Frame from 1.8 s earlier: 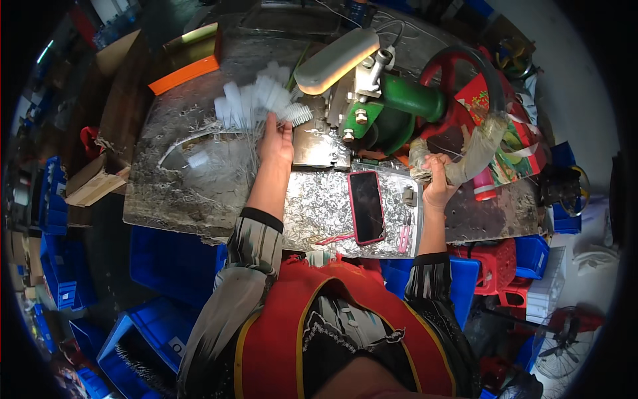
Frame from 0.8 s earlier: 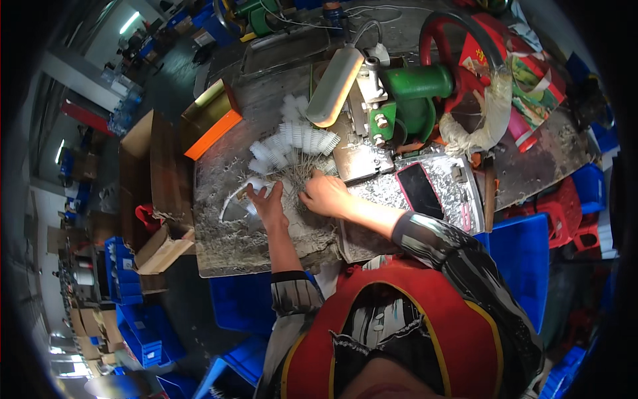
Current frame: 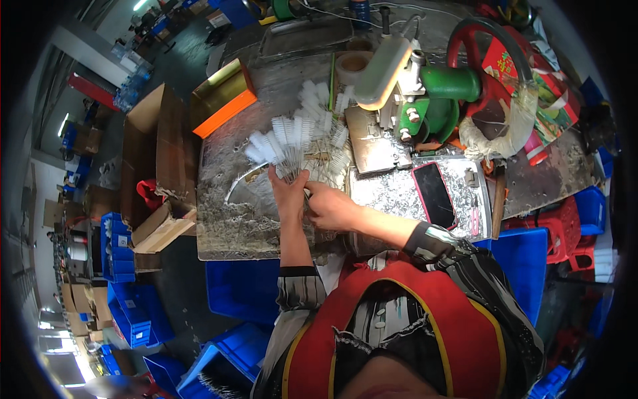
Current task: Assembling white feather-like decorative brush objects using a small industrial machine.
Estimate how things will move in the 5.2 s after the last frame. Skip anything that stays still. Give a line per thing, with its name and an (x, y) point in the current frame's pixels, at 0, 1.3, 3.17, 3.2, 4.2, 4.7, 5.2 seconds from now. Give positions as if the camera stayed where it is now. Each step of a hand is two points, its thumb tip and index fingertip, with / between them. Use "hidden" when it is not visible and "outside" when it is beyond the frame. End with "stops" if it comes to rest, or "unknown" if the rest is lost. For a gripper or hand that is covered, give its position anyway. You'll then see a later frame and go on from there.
bunch of white wire-stemmed brushes: (284, 147) (319, 139) (336, 133) (336, 133) (287, 141) (315, 159) (287, 144)
left hand: (304, 173)/(275, 167) (316, 186)/(314, 149) (311, 133)/(344, 118) (311, 132)/(344, 117) (298, 178)/(273, 150) (314, 199)/(291, 171) (309, 175)/(281, 161)
right hand: (314, 217)/(314, 209) (334, 159)/(334, 170) (507, 84)/(518, 105) (506, 84)/(518, 105) (500, 161)/(499, 159) (529, 384)/(536, 381) (522, 398)/(519, 393)

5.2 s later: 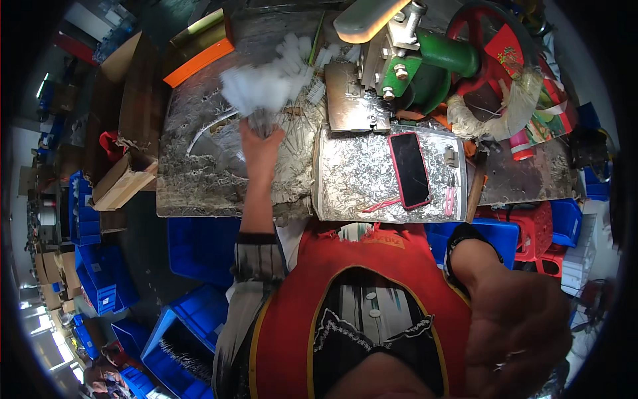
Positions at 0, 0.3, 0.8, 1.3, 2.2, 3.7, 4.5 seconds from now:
bunch of white wire-stemmed brushes: (259, 95) (294, 92) (225, 112) (204, 152) (214, 172) (486, 243) (446, 263)
left hand: (279, 129)/(251, 113) (299, 128)/(267, 101) (264, 128)/(253, 121) (248, 152)/(241, 146) (254, 172)/(242, 161) (425, 259)/(451, 238) (324, 159)/(325, 153)
right hand: outside outside (406, 363)/(395, 383) (284, 150)/(284, 144) (285, 133)/(286, 131) (469, 245)/(469, 242) (441, 278)/(441, 276)

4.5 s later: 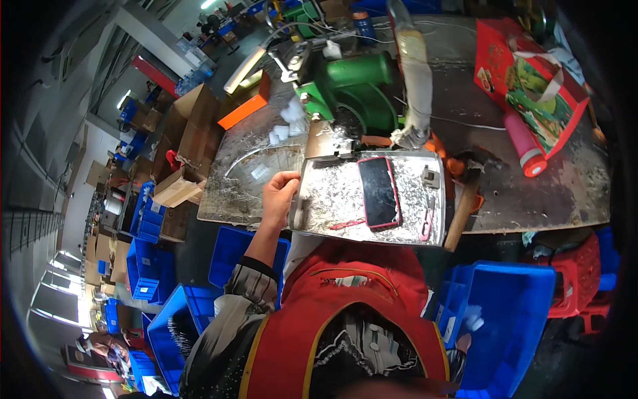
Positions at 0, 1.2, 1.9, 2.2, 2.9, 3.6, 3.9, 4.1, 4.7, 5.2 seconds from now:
bunch of white wire-stemmed brushes: (291, 122) (278, 125) (277, 125) (277, 125) (278, 123) (245, 148) (238, 138) (234, 141) (244, 145) (259, 148)
left hand: (298, 181)/(299, 176) (296, 138)/(294, 133) (259, 167)/(263, 172) (272, 165)/(273, 164) (273, 161)/(268, 161) (273, 157)/(271, 155) (256, 151)/(254, 148) (251, 154)/(249, 150) (222, 162)/(229, 168) (261, 171)/(262, 173)
right hand: (464, 336)/(465, 334) (313, 178)/(313, 178) (317, 114)/(330, 109) (319, 119)/(333, 115) (299, 132)/(310, 131) (274, 164)/(276, 160) (266, 147)/(266, 140) (263, 154)/(261, 147) (277, 131)/(280, 145) (281, 157)/(286, 162)

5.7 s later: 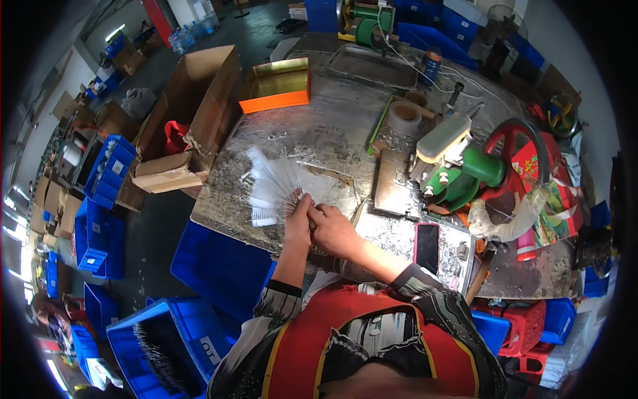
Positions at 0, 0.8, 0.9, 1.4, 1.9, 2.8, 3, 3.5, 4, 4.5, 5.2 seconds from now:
bunch of white wire-stemmed brushes: (279, 188) (317, 206) (323, 214) (328, 198) (267, 164) (285, 213) (294, 210) (313, 202) (312, 206) (344, 199) (375, 200)
left hand: (309, 194)/(305, 188) (304, 204)/(311, 199) (307, 204)/(313, 200) (307, 201)/(312, 201) (294, 184)/(299, 190) (263, 211)/(274, 208) (298, 219)/(297, 202) (333, 186)/(333, 178) (353, 203)/(349, 202) (334, 174)/(333, 170) (372, 178)/(372, 175)
right hand: (318, 227)/(315, 213) (331, 181)/(337, 148) (329, 184)/(330, 150) (315, 241)/(314, 220) (325, 242)/(324, 235) (316, 227)/(317, 220) (313, 225)/(312, 216) (310, 175)/(317, 130) (391, 216)/(394, 200) (500, 242)/(508, 236) (512, 209)/(513, 221)

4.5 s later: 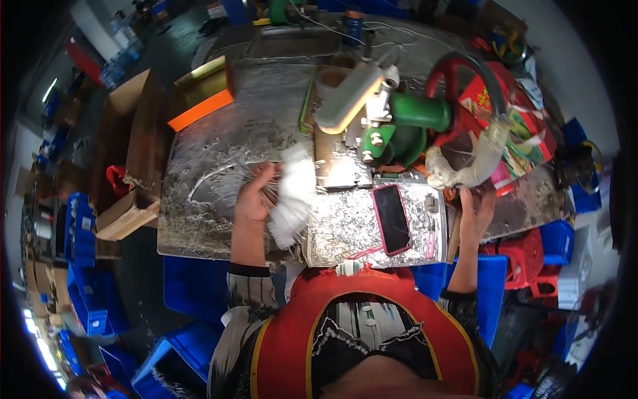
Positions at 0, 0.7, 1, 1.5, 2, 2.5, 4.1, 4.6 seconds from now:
bunch of white wire-stemmed brushes: (284, 192) (317, 182) (319, 180) (320, 179) (319, 178) (319, 175) (320, 177) (322, 171)
left hand: (267, 169)/(266, 166) (309, 160)/(309, 156) (311, 158)/(311, 154) (313, 156)/(312, 151) (311, 153)/(310, 147) (313, 148)/(309, 143) (316, 153)/(310, 146) (314, 145)/(308, 141)
right hand: (467, 189)/(475, 180) (471, 151)/(475, 164) (464, 161)/(465, 174) (461, 162)/(460, 171) (473, 153)/(476, 165) (462, 162)/(463, 175) (472, 154)/(475, 170) (474, 151)/(475, 162)

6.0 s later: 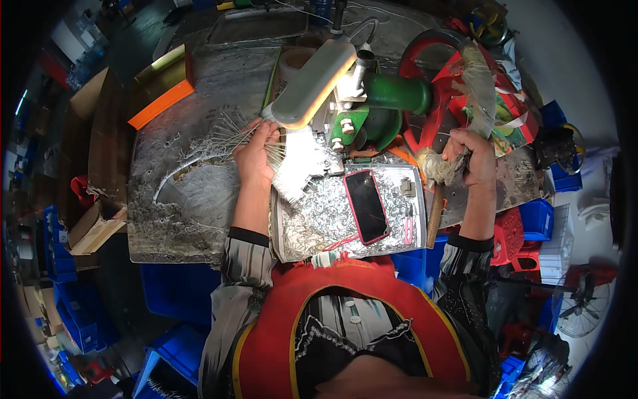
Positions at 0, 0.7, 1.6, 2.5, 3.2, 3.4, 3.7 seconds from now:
left hand: (267, 124)/(262, 121) (263, 132)/(260, 127) (273, 136)/(269, 130) (273, 144)/(272, 139) (282, 148)/(280, 139) (281, 148)/(279, 139) (280, 144)/(276, 135)
right hand: (458, 129)/(463, 149) (442, 146)/(443, 160) (441, 148)/(437, 153) unknown

